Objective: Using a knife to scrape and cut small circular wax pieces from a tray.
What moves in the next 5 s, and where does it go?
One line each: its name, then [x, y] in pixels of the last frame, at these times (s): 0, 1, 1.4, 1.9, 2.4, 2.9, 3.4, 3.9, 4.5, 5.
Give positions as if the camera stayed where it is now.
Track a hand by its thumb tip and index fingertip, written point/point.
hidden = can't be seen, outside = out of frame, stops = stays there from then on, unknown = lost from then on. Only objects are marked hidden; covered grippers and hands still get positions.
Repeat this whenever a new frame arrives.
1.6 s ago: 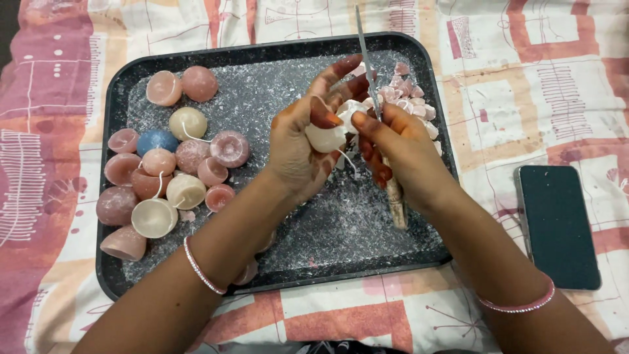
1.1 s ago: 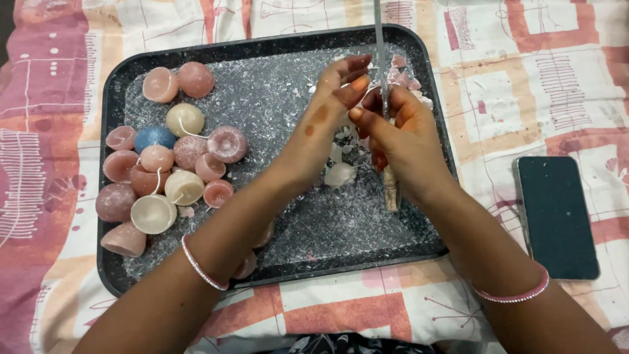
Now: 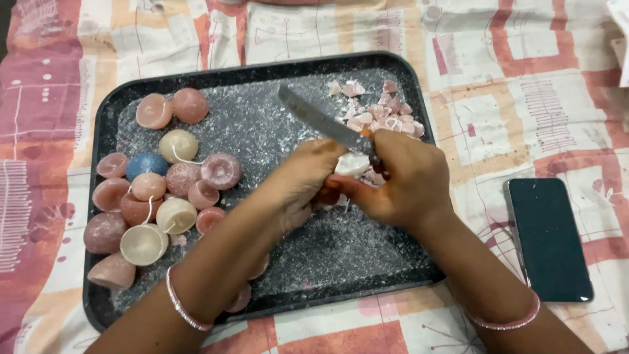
knife with pale handle: [339, 132] [344, 124] [323, 143] [320, 132] [310, 139] [292, 142] [295, 150] [294, 152] [293, 150] [295, 147]
white wax chunk: [351, 165] [342, 159] [341, 181] [345, 181] [320, 171] [306, 177] stops
left hand: [348, 142]/[354, 158] [317, 118]/[344, 143] [367, 156]/[372, 129] [343, 157]/[342, 143] [329, 118]/[337, 131] [275, 104]/[294, 144] [265, 115]/[294, 159] [273, 123]/[298, 160] [257, 115]/[291, 154] [259, 110]/[296, 155]
right hand: [327, 182]/[376, 165] [331, 175]/[354, 161] [327, 192]/[351, 184] [336, 190]/[323, 172] [315, 186]/[334, 181] [307, 190]/[324, 184] [319, 195]/[322, 193] [323, 197]/[320, 196] [315, 188]/[313, 190] [311, 185]/[315, 199]

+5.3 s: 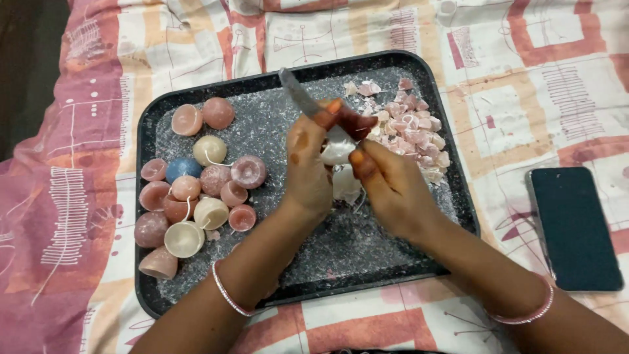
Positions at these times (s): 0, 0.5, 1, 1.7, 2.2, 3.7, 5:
knife with pale handle: [329, 125] [350, 110] [384, 95] [425, 81] [385, 98] [345, 131] [348, 127]
white wax chunk: [337, 153] [342, 130] [377, 118] [370, 126] [353, 120] [365, 161] [352, 155]
left hand: [327, 107]/[342, 114] [366, 113]/[379, 100] [367, 112]/[379, 97] [383, 133]/[361, 97] [336, 100]/[357, 119] [354, 148]/[364, 154] [316, 108]/[348, 148]
right hand: [357, 156]/[360, 173] [363, 153]/[356, 150] [397, 123]/[376, 148] [441, 88]/[439, 145] [402, 115]/[399, 112] [347, 166]/[379, 168] [343, 162]/[364, 179]

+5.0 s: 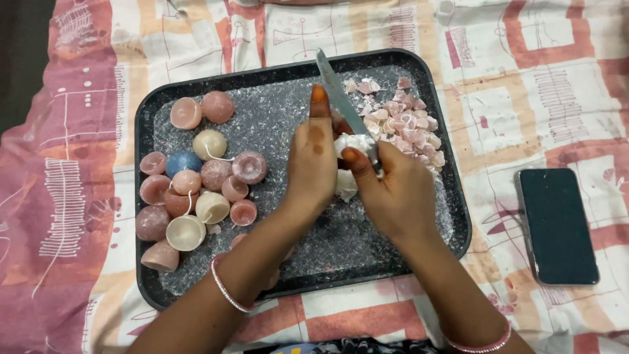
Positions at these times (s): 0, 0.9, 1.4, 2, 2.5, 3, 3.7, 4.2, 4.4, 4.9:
knife with pale handle: [352, 118] [330, 143] [315, 137] [314, 128] [315, 129] [369, 102] [429, 97] [399, 112] [392, 114] [375, 127]
white wax chunk: [355, 147] [339, 166] [336, 163] [335, 160] [337, 160] [371, 120] [373, 136] [380, 126] [374, 130] [373, 154]
left hand: [321, 98]/[350, 138] [328, 111]/[348, 146] [299, 100]/[314, 146] [278, 88]/[311, 142] [278, 84]/[312, 141] [374, 133]/[368, 116] [377, 148]/[357, 128] [371, 147]/[371, 104] [367, 150]/[380, 113] [384, 149]/[393, 129]
right hand: [347, 154]/[366, 170] [331, 177]/[353, 160] [328, 177]/[357, 176] [326, 167]/[349, 160] [322, 163]/[350, 180] [397, 105]/[397, 157] [448, 111]/[443, 123] [377, 148]/[414, 131] [377, 148]/[413, 137] [376, 159]/[400, 156]

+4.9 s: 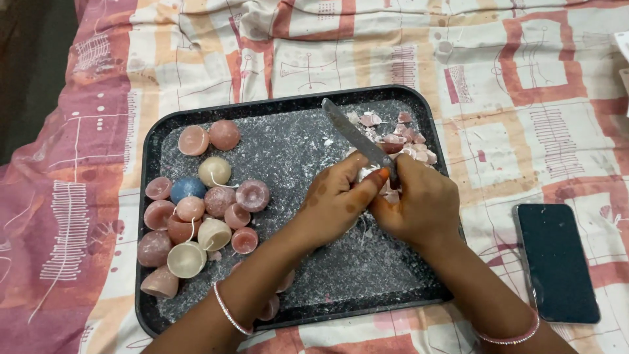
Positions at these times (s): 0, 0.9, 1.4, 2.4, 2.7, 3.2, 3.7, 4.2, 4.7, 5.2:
knife with pale handle: [374, 152] [339, 155] [340, 161] [359, 150] [370, 145] [359, 141] [354, 145] [355, 152] [345, 154] [336, 158]
white wax chunk: [371, 178] [363, 197] [340, 186] [346, 175] [351, 179] [349, 165] [357, 181] [350, 168] [344, 177] [342, 183]
left hand: [382, 174]/[391, 155] [377, 170]/[358, 167] [343, 138]/[357, 163] [299, 120]/[355, 110] [327, 127]/[367, 110] [380, 166]/[390, 136] [375, 160]/[383, 123] [370, 171]/[387, 138] [345, 134]/[371, 137] [312, 121]/[324, 155]
right hand: [374, 183]/[396, 181] [346, 201]/[367, 193] [331, 201]/[355, 174] [371, 160]/[364, 186] [360, 171]/[361, 171] [352, 182]/[361, 151] [339, 195]/[373, 165] [346, 190]/[375, 180] [332, 192]/[367, 188] [332, 197]/[361, 177]

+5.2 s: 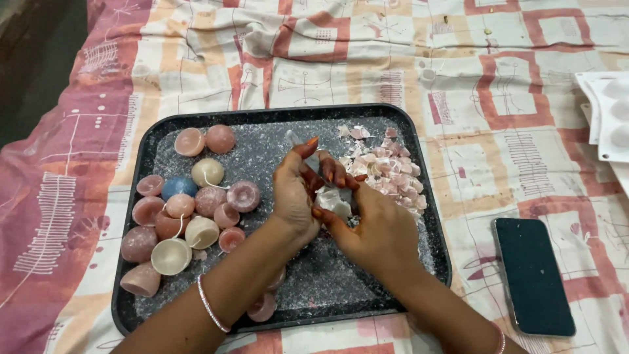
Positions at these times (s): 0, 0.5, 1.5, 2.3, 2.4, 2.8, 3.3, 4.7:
knife with pale handle: [329, 177] [324, 180] [310, 183] [308, 183] [309, 183] [308, 178] [313, 175] [385, 152]
white wax chunk: [334, 202] [327, 201] [319, 203] [316, 204] [317, 204] [317, 202] [323, 196] hidden
left hand: [309, 142]/[318, 174] [300, 145]/[303, 170] [285, 140]/[303, 128] [281, 141]/[298, 173] [279, 143]/[298, 170] [285, 140]/[298, 182] [306, 146]/[315, 173] [365, 166]/[363, 132]
right hand: [323, 215]/[351, 197] [320, 211]/[344, 197] [316, 215]/[333, 198] [315, 215]/[339, 211] [316, 212]/[336, 198] [320, 211]/[336, 204] [320, 211]/[345, 201] [365, 175]/[372, 162]

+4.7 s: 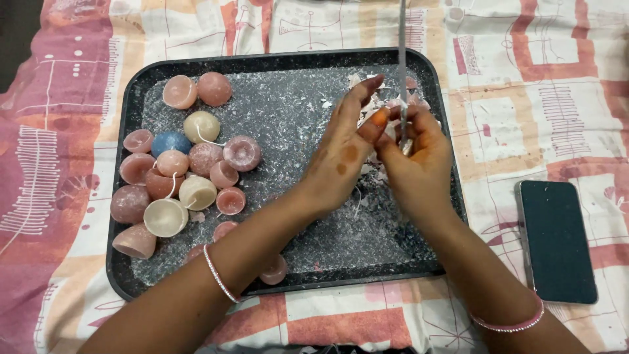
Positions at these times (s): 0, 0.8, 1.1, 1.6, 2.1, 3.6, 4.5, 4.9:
knife with pale handle: [403, 103] [424, 99] [378, 104] [376, 114] [374, 111] [372, 123] [343, 125] [335, 125]
white wax chunk: hidden [369, 117] [358, 124] [368, 128] [375, 135] [370, 146] [349, 152] [340, 155]
left hand: [380, 118]/[378, 79] [358, 105]/[371, 109] [347, 100]/[362, 116] [367, 123]/[378, 120] [385, 140]/[396, 100] [391, 146]/[384, 118] [362, 147]/[380, 103] [361, 130]/[369, 105]
right hand: [378, 131]/[386, 117] [400, 104]/[425, 136] [374, 122]/[398, 143] [358, 141]/[399, 157] [371, 148]/[398, 157] [376, 151]/[398, 162] [336, 168]/[363, 163] [337, 160]/[365, 166]

